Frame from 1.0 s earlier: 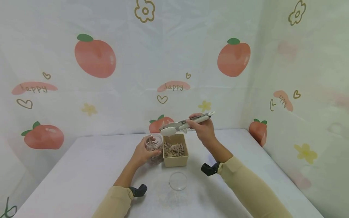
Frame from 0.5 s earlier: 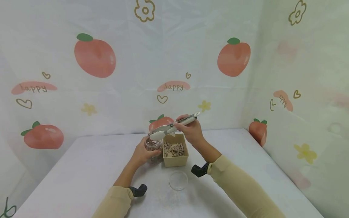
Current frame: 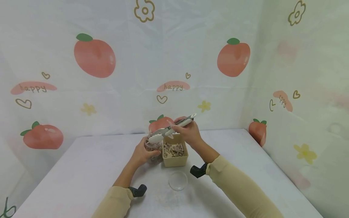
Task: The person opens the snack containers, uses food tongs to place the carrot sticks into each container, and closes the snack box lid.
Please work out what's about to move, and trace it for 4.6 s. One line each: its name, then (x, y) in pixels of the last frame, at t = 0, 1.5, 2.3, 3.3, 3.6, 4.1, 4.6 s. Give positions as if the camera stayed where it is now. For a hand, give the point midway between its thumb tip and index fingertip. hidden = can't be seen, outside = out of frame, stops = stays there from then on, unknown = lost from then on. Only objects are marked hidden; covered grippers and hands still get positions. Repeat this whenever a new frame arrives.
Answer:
white and steel food tongs: (172, 129) (188, 123) (189, 134) (188, 136) (187, 136) stops
right hand: (171, 125) (189, 120) (187, 130) (185, 134) stops

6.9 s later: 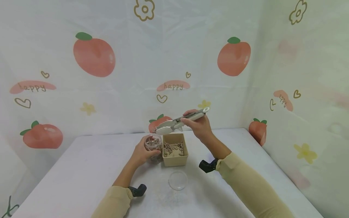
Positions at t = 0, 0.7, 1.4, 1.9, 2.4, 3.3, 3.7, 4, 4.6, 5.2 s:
white and steel food tongs: (181, 122) (172, 126) (182, 123) (189, 126) (187, 136) stops
right hand: (181, 118) (172, 123) (184, 119) (190, 123) (188, 132) (185, 136) stops

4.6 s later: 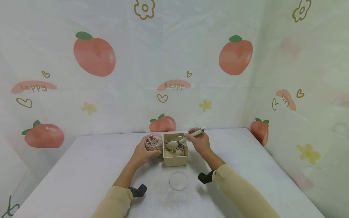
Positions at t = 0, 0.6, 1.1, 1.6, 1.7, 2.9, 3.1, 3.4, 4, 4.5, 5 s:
white and steel food tongs: (186, 137) (186, 137) (187, 136) (191, 129) (192, 127) (174, 130) (174, 130) (175, 129) (177, 127) (178, 126) (174, 130)
right hand: (185, 134) (185, 135) (186, 133) (191, 127) (191, 124) (173, 128) (172, 129) (174, 127) (178, 123) (178, 124) (174, 127)

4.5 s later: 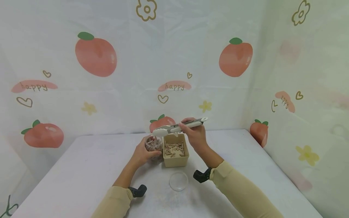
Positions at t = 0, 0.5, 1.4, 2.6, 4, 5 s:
white and steel food tongs: (179, 127) (175, 130) (191, 131) (186, 136) (185, 139) (189, 134)
right hand: (179, 124) (174, 127) (190, 129) (185, 133) (184, 138) (188, 131)

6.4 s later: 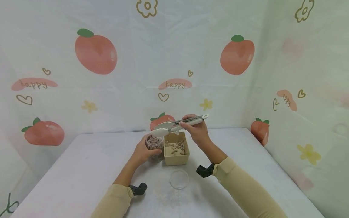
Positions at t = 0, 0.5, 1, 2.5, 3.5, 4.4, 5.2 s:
white and steel food tongs: (179, 124) (188, 124) (196, 130) (218, 132) (220, 138) (223, 151) (221, 150)
right hand: (179, 122) (187, 122) (196, 126) (215, 128) (219, 133) (229, 144) (232, 147)

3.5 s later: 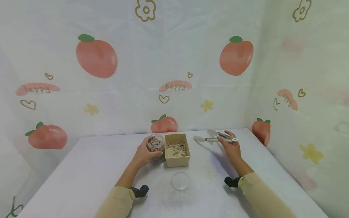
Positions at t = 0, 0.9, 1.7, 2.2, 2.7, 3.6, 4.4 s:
white and steel food tongs: (218, 137) (221, 150) stops
right hand: (220, 134) (230, 145) (233, 147) (225, 143) (209, 149) (184, 167) (177, 184)

